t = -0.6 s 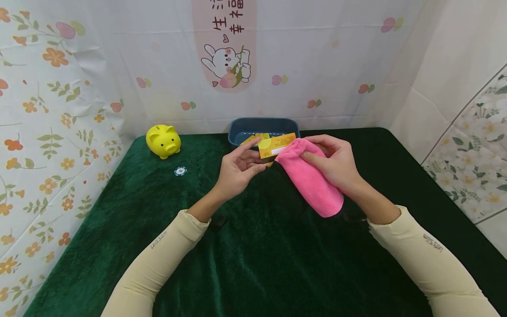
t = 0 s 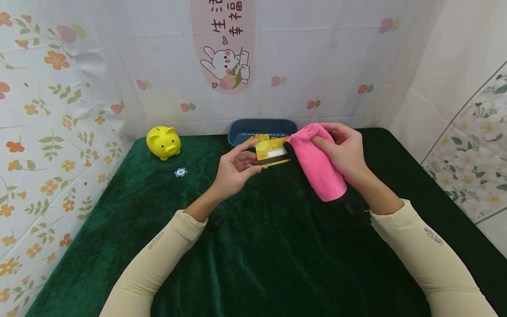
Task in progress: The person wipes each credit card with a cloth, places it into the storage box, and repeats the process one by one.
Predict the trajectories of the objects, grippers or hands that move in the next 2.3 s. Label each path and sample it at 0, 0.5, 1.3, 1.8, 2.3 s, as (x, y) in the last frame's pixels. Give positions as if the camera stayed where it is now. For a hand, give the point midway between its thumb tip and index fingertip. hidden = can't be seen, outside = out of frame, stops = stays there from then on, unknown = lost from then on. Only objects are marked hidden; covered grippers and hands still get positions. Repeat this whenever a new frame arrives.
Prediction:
yellow credit card: (273, 152) (260, 140) (252, 136) (250, 141) (247, 141)
pink cloth: (318, 163) (314, 150) (316, 165) (318, 168) (320, 173)
left hand: (262, 154) (249, 143) (246, 135) stops
right hand: (318, 129) (317, 122) (317, 136) (319, 140) (319, 145)

